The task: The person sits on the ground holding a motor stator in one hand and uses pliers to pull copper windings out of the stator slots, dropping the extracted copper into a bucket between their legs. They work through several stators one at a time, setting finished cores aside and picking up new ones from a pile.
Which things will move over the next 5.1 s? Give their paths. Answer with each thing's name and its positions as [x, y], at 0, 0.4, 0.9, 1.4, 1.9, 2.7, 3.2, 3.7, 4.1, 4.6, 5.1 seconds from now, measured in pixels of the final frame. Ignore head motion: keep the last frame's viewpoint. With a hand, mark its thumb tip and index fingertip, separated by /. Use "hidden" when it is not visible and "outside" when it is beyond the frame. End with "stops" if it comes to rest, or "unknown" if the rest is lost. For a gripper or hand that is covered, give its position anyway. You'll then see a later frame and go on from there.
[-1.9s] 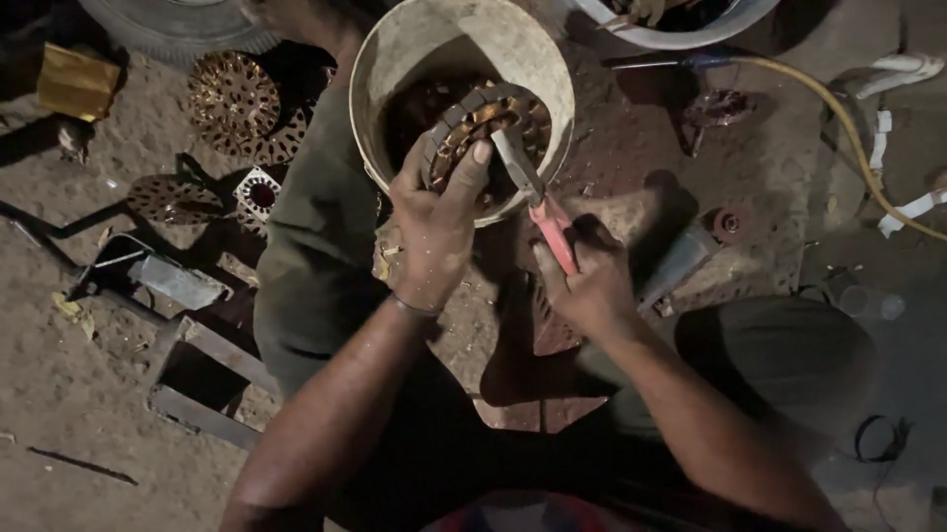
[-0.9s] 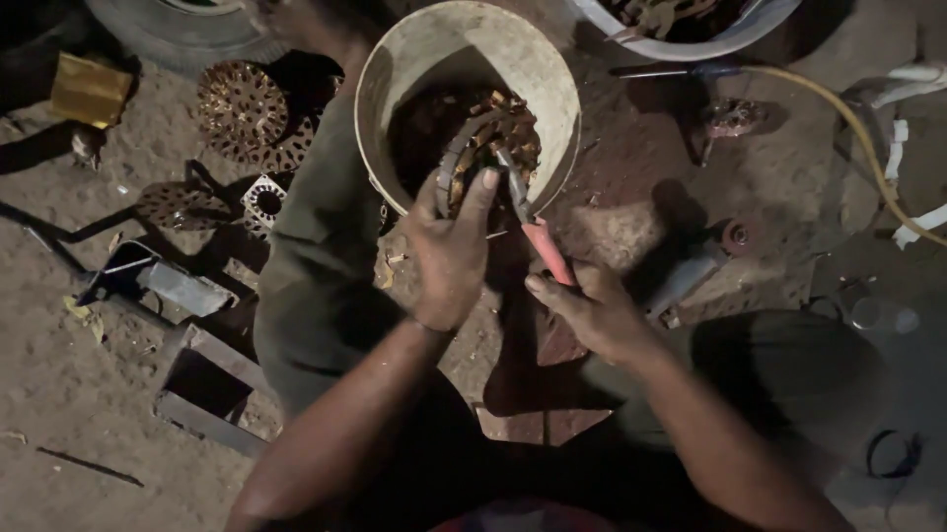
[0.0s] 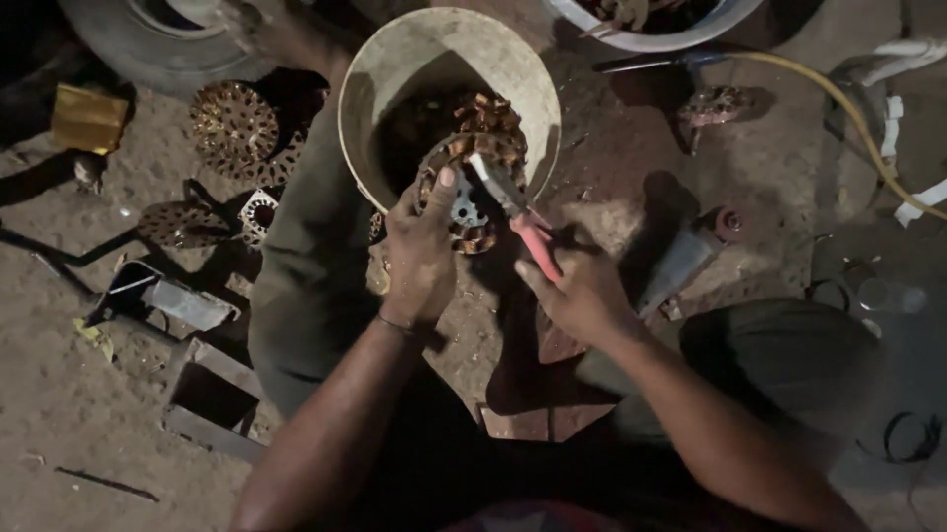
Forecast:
round motor stator with copper windings: [468, 192] [497, 185] [446, 173] [414, 161] [434, 162] [464, 178] [465, 182] [470, 168] [464, 179] [464, 175] [482, 173]
pliers with pink-red handles: [522, 219] [534, 232] [576, 190] [547, 238] [553, 229] [555, 259] [539, 262] [522, 228] [521, 214] [528, 235] [530, 235]
left hand: [449, 171]/[463, 159] [451, 158]/[490, 137] [402, 162]/[439, 156] [349, 157]/[380, 148] [399, 160]/[413, 138] [474, 197]/[463, 174] [474, 202]/[464, 162] [468, 178]/[458, 153] [453, 173]/[451, 162] [479, 193]/[465, 170] [479, 180]/[469, 170]
right hand: [523, 272]/[535, 257] [574, 291]/[586, 327] [565, 264]/[555, 256] [583, 293]/[524, 260] [588, 317]/[536, 253] [627, 333]/[565, 299] [540, 329]/[544, 342] [519, 284]/[536, 285] [549, 272]/[557, 252] [536, 287]/[524, 286] [523, 295]/[549, 306]

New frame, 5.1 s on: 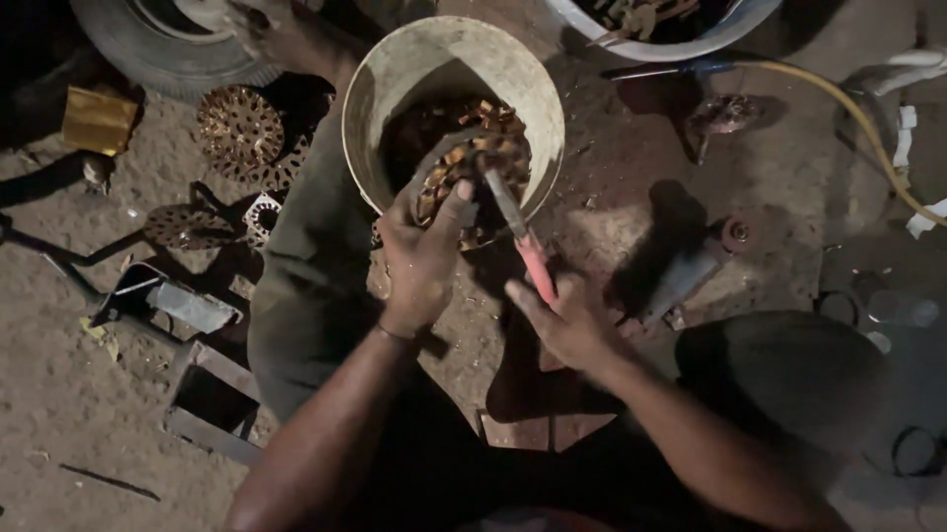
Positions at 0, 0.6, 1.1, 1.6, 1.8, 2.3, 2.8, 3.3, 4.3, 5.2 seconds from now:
round motor stator with copper windings: [469, 180] [454, 189] [456, 191] [437, 177] [443, 175] [474, 176] [468, 190] [460, 183] [478, 178] [446, 171]
pliers with pink-red handles: [522, 236] [548, 209] [557, 210] [533, 245] [533, 242] [552, 245] [527, 220] [564, 209] [562, 244] [548, 225]
left hand: [466, 187]/[458, 177] [429, 178]/[440, 164] [442, 182]/[444, 174] [441, 175]/[432, 161] [456, 180]/[446, 160] [475, 197]/[457, 192] [462, 173]/[460, 162] [445, 169]/[444, 155] [481, 200]/[461, 194] [435, 164]/[426, 146]
right hand: [515, 296]/[542, 306] [542, 277]/[541, 284] [553, 269]/[558, 257] [573, 310]/[533, 272] [568, 293]/[533, 267] [555, 296]/[557, 308] [540, 269]/[547, 241] [556, 255]/[550, 247] [599, 286]/[583, 304] [570, 288]/[546, 246]

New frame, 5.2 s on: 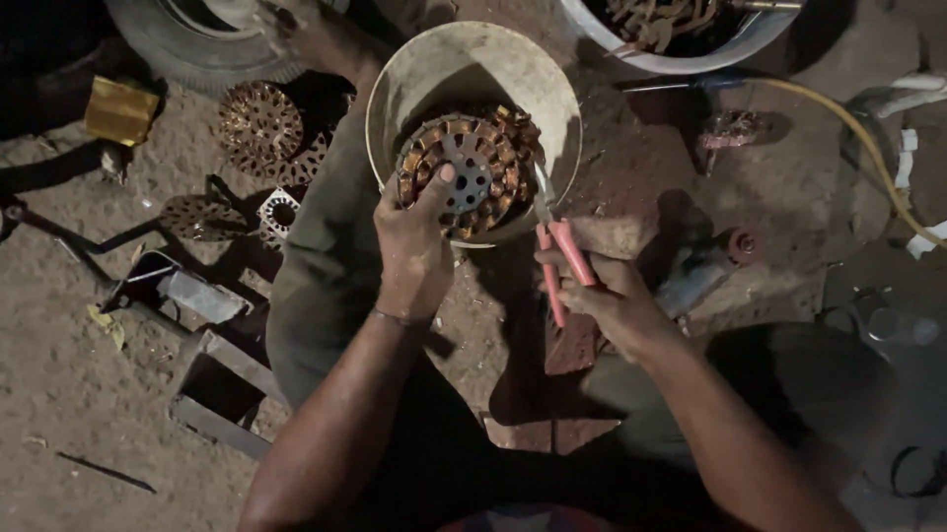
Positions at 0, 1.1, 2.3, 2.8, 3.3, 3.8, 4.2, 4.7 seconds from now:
round motor stator with copper windings: [457, 176] [478, 175] [473, 190] [485, 184] [469, 189] [472, 184] [454, 168] [479, 181]
pliers with pink-red handles: [552, 232] [539, 252] [553, 266] [536, 238] [539, 229] [551, 231] [552, 241] [567, 260]
left hand: [447, 169]/[439, 151] [484, 188]/[471, 151] [478, 209]/[468, 186] [492, 197]/[486, 180] [466, 187]/[468, 174] [462, 185]/[459, 180] [456, 175]/[448, 151] [479, 205]/[473, 183]
right hand: [571, 294]/[549, 252] [547, 321]/[553, 319] [588, 320]/[565, 311] [534, 289]/[559, 292] [534, 287]/[530, 294] [555, 294]/[537, 280] [568, 311]/[541, 286] [614, 309]/[584, 293]

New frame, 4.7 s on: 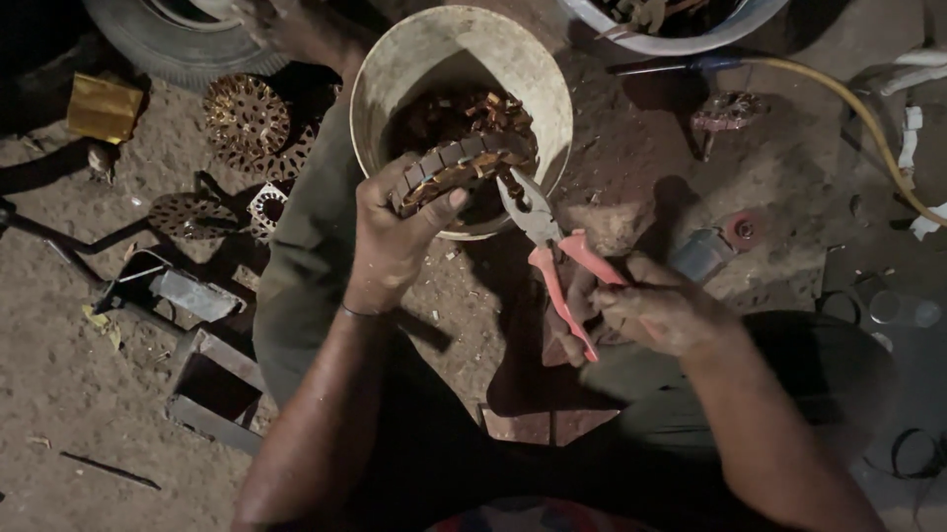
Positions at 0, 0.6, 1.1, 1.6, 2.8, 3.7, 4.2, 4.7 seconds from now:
round motor stator with copper windings: [463, 171] [462, 165] [450, 176] [456, 170] [439, 166] [470, 173] [466, 186] [463, 175]
pliers with pink-red handles: [555, 251] [527, 223] [521, 218] [546, 247] [532, 237] [538, 248] [534, 214] [550, 245]
left hand: [463, 196]/[457, 174] [470, 182]/[457, 162] [444, 185]/[438, 177] [461, 193]/[460, 163] [435, 177]/[426, 158] [465, 184]/[464, 150] [458, 192]/[447, 158] [467, 198]/[459, 186]
right hand: [603, 301]/[573, 285] [525, 271]/[544, 259] [534, 270]/[540, 243] [556, 291]/[542, 304] [555, 302]/[529, 284] [543, 313]/[540, 323] [547, 265]/[560, 241] [595, 280]/[550, 262]

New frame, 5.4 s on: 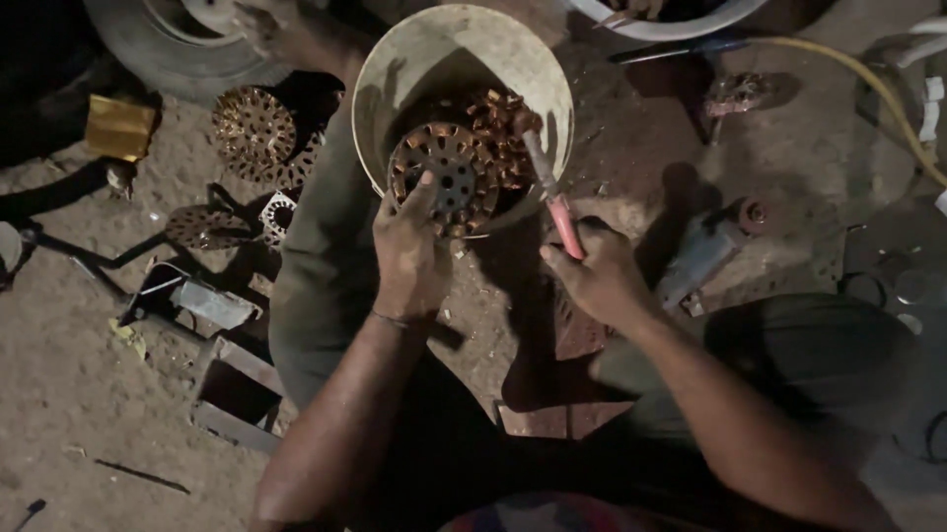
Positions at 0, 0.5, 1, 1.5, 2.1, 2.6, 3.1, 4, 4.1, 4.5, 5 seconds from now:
round motor stator with copper windings: [442, 177] [450, 172] [465, 168] [453, 196] [480, 177] [464, 171] [468, 193] [457, 172] [455, 172] [460, 165] [463, 169]
pliers with pink-red handles: [553, 198] [541, 240] [561, 251] [544, 287] [545, 210] [543, 230] [536, 216] [553, 224] [541, 232] [544, 243] [548, 263]
left hand: [426, 182]/[415, 158] [427, 185]/[430, 159] [447, 200]/[447, 147] [439, 230]/[438, 193] [476, 186]/[481, 178] [470, 189]/[472, 169] [459, 188]/[458, 171] [432, 171]/[436, 155] [434, 172]/[440, 155] [442, 189]/[442, 145] [439, 200]/[450, 148]
right hand: [545, 255]/[553, 249] [575, 303]/[544, 278] [610, 286]/[567, 305] [576, 338]/[536, 329] [565, 267]/[566, 237] [568, 276]/[542, 237] [549, 270]/[547, 233] [572, 291]/[543, 243] [576, 299]/[535, 251] [596, 292]/[550, 294] [578, 342]/[580, 344]

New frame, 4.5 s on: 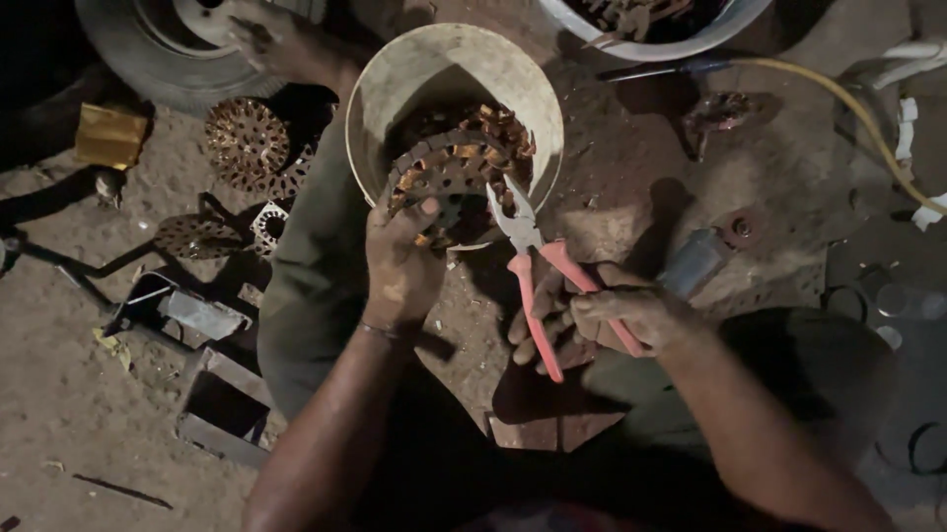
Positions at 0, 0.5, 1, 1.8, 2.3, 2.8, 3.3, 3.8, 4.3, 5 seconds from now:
round motor stator with copper windings: [451, 182] [454, 186] [468, 181] [456, 184] [448, 203] [443, 181] [462, 183] [462, 194] [480, 201] [461, 193]
pliers with pink-red handles: [534, 259] [538, 279] [529, 246] [544, 253] [542, 226] [540, 244] [541, 259] [534, 262] [537, 227] [546, 259]
left hand: [434, 205]/[434, 162] [431, 216]/[442, 165] [456, 182]/[459, 165] [462, 202]/[460, 188] [425, 194]/[437, 183] [428, 186]/[426, 167] [446, 205]/[446, 163] [460, 206]/[465, 177] [466, 219]/[461, 180] [460, 217]/[461, 204]
right hand: [586, 308]/[540, 310] [568, 358]/[569, 360] [519, 288]/[532, 271] [582, 292]/[548, 258] [544, 266]/[552, 247] [556, 304]/[536, 282] [572, 314]/[553, 325] [531, 324]/[556, 333] [554, 280]/[559, 257] [564, 307]/[539, 314]

